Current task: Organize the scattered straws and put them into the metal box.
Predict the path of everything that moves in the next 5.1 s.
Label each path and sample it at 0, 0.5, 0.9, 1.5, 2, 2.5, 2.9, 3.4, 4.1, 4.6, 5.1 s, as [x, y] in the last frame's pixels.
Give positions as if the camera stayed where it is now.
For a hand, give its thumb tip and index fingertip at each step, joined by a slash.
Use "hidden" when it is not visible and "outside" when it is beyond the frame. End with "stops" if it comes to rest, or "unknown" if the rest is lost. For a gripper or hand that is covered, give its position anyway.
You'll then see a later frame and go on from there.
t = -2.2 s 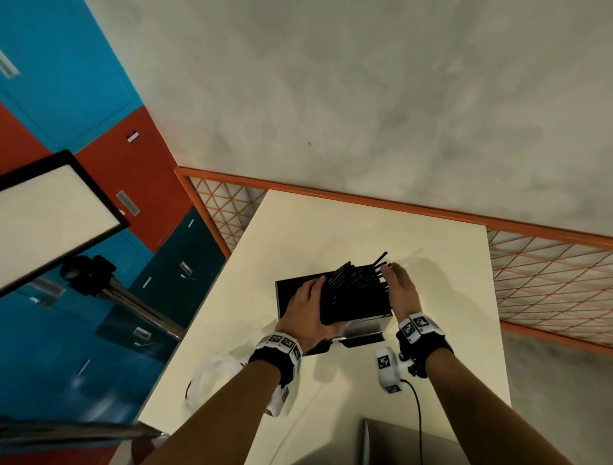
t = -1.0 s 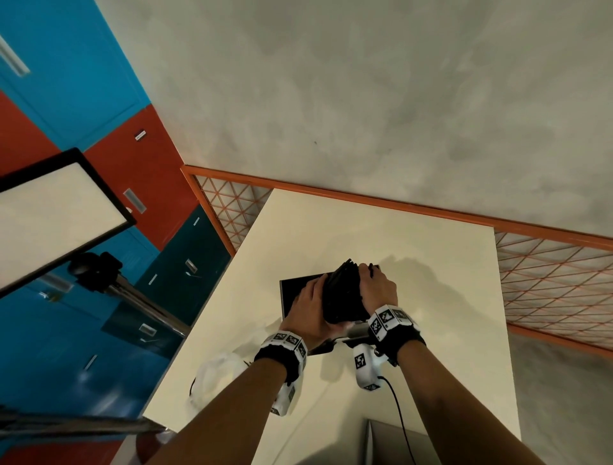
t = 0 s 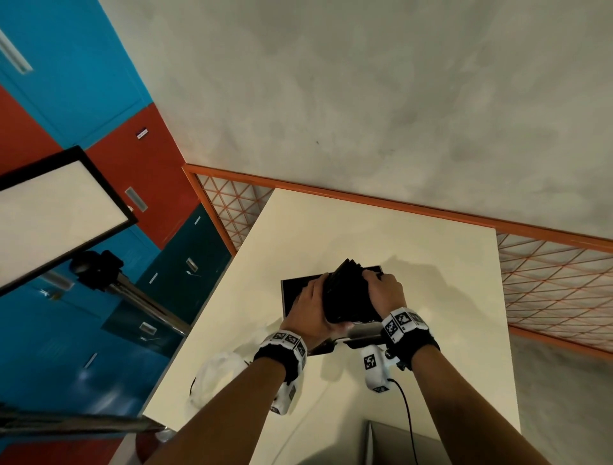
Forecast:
left hand: [352, 323]/[327, 275] [347, 316]/[340, 272] [347, 315]/[353, 271] [325, 322]/[325, 279] [325, 315]/[343, 272] [341, 310]/[334, 277] [334, 310]/[327, 282] [334, 309]/[327, 281] [334, 310]/[327, 282] [337, 310]/[326, 281] [342, 317]/[328, 278]
right hand: [365, 273]/[364, 289] [367, 274]/[370, 280] [377, 264]/[368, 272] [367, 275]/[371, 266] [372, 274]/[369, 266] [364, 311]/[365, 317] [366, 324]/[360, 305] [361, 329]/[362, 321] [354, 339]/[357, 323] [359, 341]/[342, 310] [368, 315]/[354, 310]

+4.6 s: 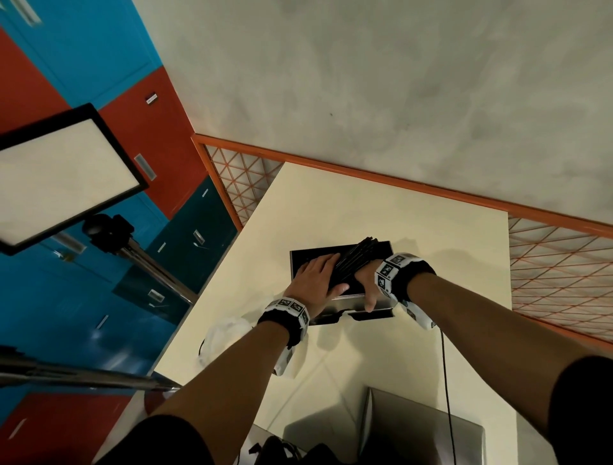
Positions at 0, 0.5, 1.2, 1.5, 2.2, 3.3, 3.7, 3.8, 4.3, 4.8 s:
bunch of black straws: [351, 264] [352, 264] [361, 267] [363, 271] [361, 270] [351, 265] stops
left hand: [346, 282]/[335, 253] [350, 288]/[337, 251] [334, 288]/[345, 262] [340, 283]/[359, 257] [343, 275]/[347, 252] [333, 277]/[337, 253] stops
right hand: [365, 311]/[349, 282] [376, 287]/[362, 282] [385, 262]/[382, 248] [387, 241]/[386, 238] [383, 253]/[378, 245] [354, 306]/[362, 294] [355, 310]/[364, 306] [358, 311]/[366, 307] [354, 308]/[362, 303] [356, 309]/[367, 301]

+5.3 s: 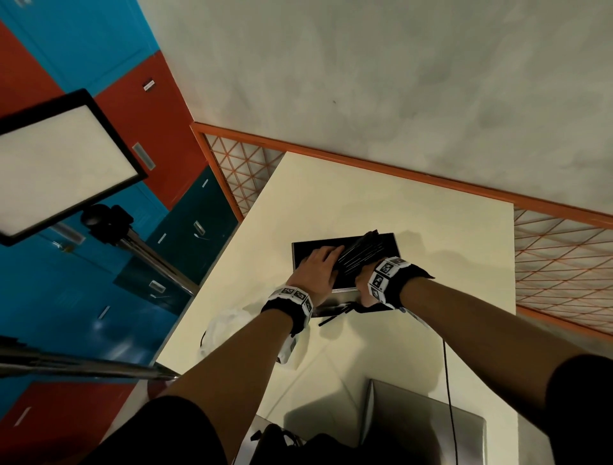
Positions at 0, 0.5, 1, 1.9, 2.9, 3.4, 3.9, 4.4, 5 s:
bunch of black straws: [355, 257] [354, 257] [352, 258] [360, 265] [373, 254] [373, 259] [364, 260] [348, 263] [354, 250]
left hand: [336, 270]/[340, 245] [335, 269]/[339, 244] [337, 266]/[340, 244] [359, 282]/[359, 264] [361, 269]/[363, 254] [385, 268]/[382, 241] [374, 273]/[363, 253] [351, 294]/[340, 246] [347, 281]/[340, 232]
right hand: [367, 302]/[376, 294] [366, 298]/[362, 282] [362, 290]/[358, 279] [370, 283]/[366, 282] [401, 208]/[399, 215] [381, 235]/[374, 244] [373, 248]/[370, 252] [361, 270]/[359, 266] [354, 309]/[349, 300]

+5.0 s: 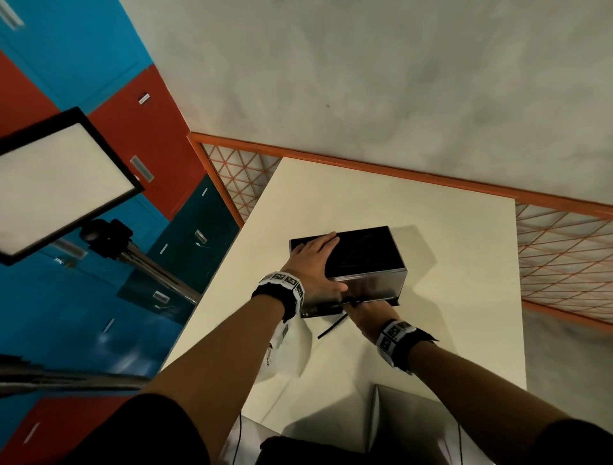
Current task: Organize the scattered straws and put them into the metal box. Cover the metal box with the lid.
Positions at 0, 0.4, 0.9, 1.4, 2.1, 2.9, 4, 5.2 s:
bunch of black straws: [352, 254] [355, 254] [350, 261] [343, 269] [350, 263] [350, 281] [352, 296] [359, 316]
metal box: [347, 271] [347, 273] [346, 280] [347, 280] [345, 279] [350, 284] [351, 292] [354, 302]
single black straw: [333, 326] [323, 354] [331, 307] hidden hidden hidden hidden hidden
single black straw: hidden hidden hidden hidden hidden [331, 253] [331, 253] [324, 241]
left hand: [346, 286]/[337, 236] [346, 288]/[338, 237] [336, 264]/[331, 241] [333, 269]/[335, 250] [351, 279]/[341, 254] [367, 317]/[344, 265] [366, 329]/[349, 275] [355, 342]/[350, 287]
right hand: [355, 313]/[350, 304] [346, 333]/[345, 334] [355, 293]/[350, 294] [354, 257]/[346, 249] [365, 258]/[372, 243] [354, 282]/[363, 285] [354, 287]/[357, 285] [326, 243]/[318, 241]

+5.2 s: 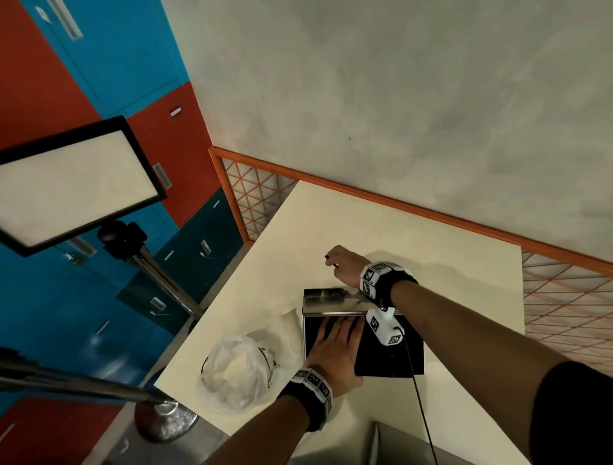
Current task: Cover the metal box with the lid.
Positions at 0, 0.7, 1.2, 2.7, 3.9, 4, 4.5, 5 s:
bunch of black straws: [366, 347] [369, 356] [366, 336] [358, 295] [356, 306] [356, 311] [359, 325] [358, 328]
metal box: [362, 333] [363, 338] [362, 325] [357, 308] [358, 314] [359, 315] stops
left hand: [360, 374]/[360, 317] [360, 380]/[364, 325] [358, 368]/[363, 313] [374, 333]/[358, 288] [377, 345]/[358, 299] [381, 349]/[358, 300] [365, 357]/[353, 311] [368, 360]/[352, 305]
right hand: [340, 270]/[331, 267] [346, 267]/[329, 260] [334, 237]/[319, 220] [361, 304]/[366, 303] [361, 312]/[362, 303] [355, 307]/[349, 295] [356, 304]/[348, 292] [356, 306]/[350, 298]

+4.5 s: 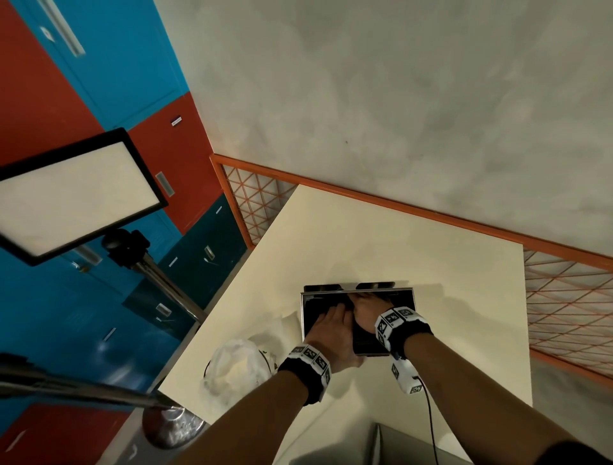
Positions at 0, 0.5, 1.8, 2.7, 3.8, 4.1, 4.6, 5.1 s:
right hand: [355, 305]/[347, 294] [355, 308]/[349, 300] [353, 308]/[343, 302] [349, 299]/[358, 303] [371, 351]/[359, 307] [363, 360]/[359, 310] [364, 354]/[357, 306] [369, 361]/[362, 322]

